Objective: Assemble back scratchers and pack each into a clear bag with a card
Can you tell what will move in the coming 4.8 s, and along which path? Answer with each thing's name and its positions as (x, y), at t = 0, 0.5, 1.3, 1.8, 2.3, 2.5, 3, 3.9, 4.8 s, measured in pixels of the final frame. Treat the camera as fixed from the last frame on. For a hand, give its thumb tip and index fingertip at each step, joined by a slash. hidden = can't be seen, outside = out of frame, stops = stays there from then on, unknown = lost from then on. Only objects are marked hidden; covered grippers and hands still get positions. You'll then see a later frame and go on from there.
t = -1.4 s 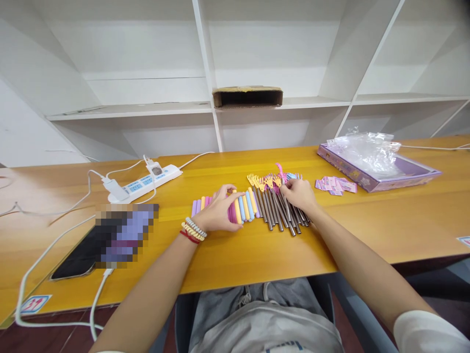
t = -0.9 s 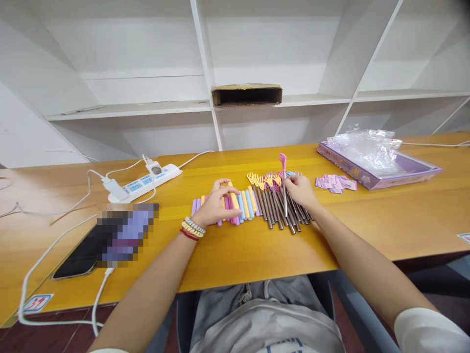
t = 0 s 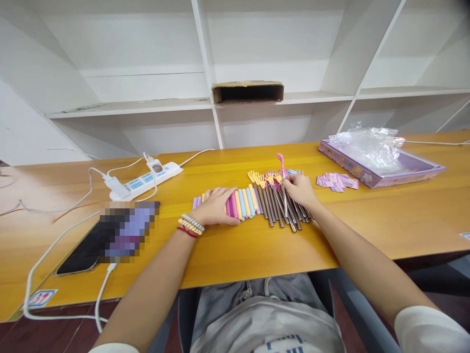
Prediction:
pink-clawed metal back scratcher shaft: (283, 183) (290, 171) (283, 171) (285, 171) (286, 170) (286, 171) (285, 170) (287, 171) (289, 167)
pink handle grip: hidden (215, 180) (234, 181) (238, 181) (240, 180) (238, 176) (239, 173) (245, 179) (245, 178)
left hand: (240, 223)/(238, 188) (209, 177)/(225, 181) (218, 174)/(237, 178) (222, 174)/(237, 178) (226, 174)/(240, 177) (224, 173)/(235, 174) (229, 174)/(231, 176) (235, 178)/(236, 180) (238, 178)/(239, 183)
right hand: (284, 181)/(286, 188) (288, 171)/(289, 179) (280, 173)/(279, 173) (285, 171)/(284, 170) (284, 171)/(283, 170) (284, 171)/(282, 169) (283, 169)/(282, 170) (285, 169)/(286, 171) (283, 166)/(283, 169)

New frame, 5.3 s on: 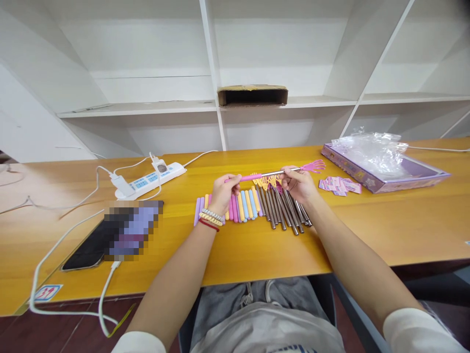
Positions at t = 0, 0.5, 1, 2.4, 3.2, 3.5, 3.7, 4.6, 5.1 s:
pink-clawed metal back scratcher shaft: (292, 171) (279, 173) (274, 184) (273, 192) (276, 192) (276, 192) (280, 189) (269, 166) (250, 179)
pink handle grip: (246, 178) (234, 175) (233, 187) (241, 195) (249, 196) (250, 196) (254, 195) (271, 200) (275, 192)
left hand: (242, 177)/(239, 183) (227, 177)/(224, 175) (226, 186)/(228, 183) (236, 194)/(242, 190) (243, 197)/(249, 192) (247, 195)/(251, 193) (253, 199)/(258, 197) (263, 195)/(267, 192) (241, 174)/(243, 177)
right hand: (287, 169)/(284, 170) (302, 162)/(298, 169) (290, 181)/(288, 178) (276, 183)/(284, 194) (278, 185)/(287, 192) (278, 184)/(288, 192) (278, 179)/(286, 191) (267, 179)/(266, 187) (260, 190)/(257, 190)

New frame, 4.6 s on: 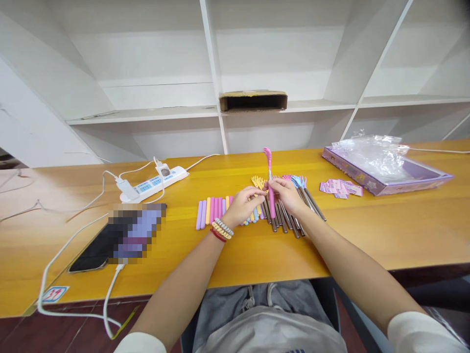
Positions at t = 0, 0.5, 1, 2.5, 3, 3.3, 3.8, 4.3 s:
pink-clawed metal back scratcher shaft: (269, 170) (251, 182) (250, 183) (259, 172) (254, 174) (244, 175) (241, 178) (228, 182)
pink handle grip: (272, 203) (276, 195) (275, 200) (329, 169) (360, 169) (350, 167) (336, 170) (267, 187)
left hand: (264, 198)/(268, 195) (242, 177)/(244, 180) (238, 178)/(237, 173) (213, 175)/(213, 175) unknown
right hand: (268, 182)/(267, 190) (261, 193)/(258, 193) (263, 194)/(265, 204) (300, 170)/(300, 171) (336, 167)/(340, 170) (339, 162)/(339, 166) (339, 162)/(342, 170) (269, 186)/(267, 190)

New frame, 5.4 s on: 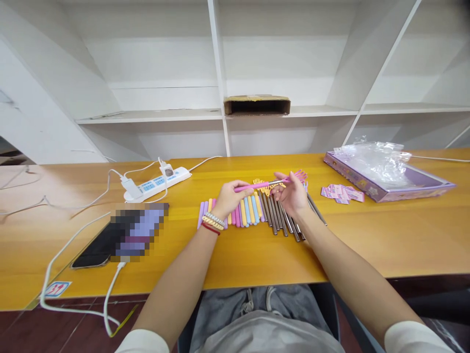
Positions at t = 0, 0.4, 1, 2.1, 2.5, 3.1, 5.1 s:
pink-clawed metal back scratcher shaft: (285, 180) (261, 187) (263, 171) (266, 180) (264, 178) (258, 187) (260, 173)
pink handle grip: (252, 187) (223, 185) (170, 177) (161, 187) (204, 178) (222, 183) (154, 175)
left hand: (253, 191)/(250, 187) (251, 182)/(252, 185) (196, 168)/(196, 175) (160, 178)/(156, 178) unknown
right hand: (289, 171)/(278, 176) (268, 185)/(264, 187) (325, 160)/(324, 173) (345, 176)/(348, 172) (301, 170)/(306, 173) (267, 186)/(266, 189) unknown

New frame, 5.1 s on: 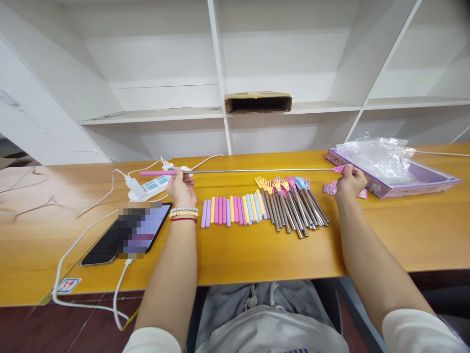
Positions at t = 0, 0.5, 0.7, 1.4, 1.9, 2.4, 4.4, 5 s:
pink-clawed metal back scratcher shaft: (263, 171) (273, 176) (271, 177) (272, 175) (267, 186) (280, 177) (371, 160) (256, 194)
pink handle grip: (158, 174) (176, 176) (175, 179) (212, 177) (244, 182) (255, 184) hidden hidden
left hand: (179, 165)/(181, 173) (181, 174)/(160, 174) (179, 178)/(159, 177) (224, 175)/(205, 173) (256, 181)/(251, 182) (260, 188)/(255, 179) (227, 182)/(227, 183) (246, 170)/(255, 179)

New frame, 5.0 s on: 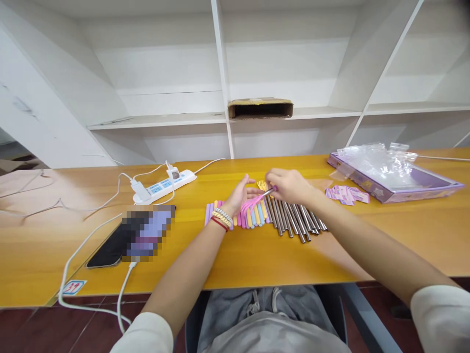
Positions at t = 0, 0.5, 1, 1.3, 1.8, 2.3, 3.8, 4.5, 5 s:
pink-clawed metal back scratcher shaft: (258, 198) (263, 225) (258, 225) (255, 227) (257, 224) (260, 217) (263, 189) stops
clear plastic bag: (307, 183) (248, 171) (255, 177) (262, 175) (261, 153) (230, 154) (226, 184) (229, 185) (231, 185)
left hand: (249, 175)/(257, 184) (249, 188)/(244, 182) (250, 186)/(245, 188) (245, 181)/(248, 190) (236, 183)/(253, 185) (254, 185)/(254, 184) (247, 185)/(247, 184) (250, 186)/(252, 185) (253, 186)/(254, 188)
right hand: (272, 188)/(270, 186) (265, 205)/(258, 203) (260, 212)/(257, 208) (258, 215)/(252, 202) (258, 213)/(258, 208) (263, 206)/(265, 205) (270, 188)/(279, 196) stops

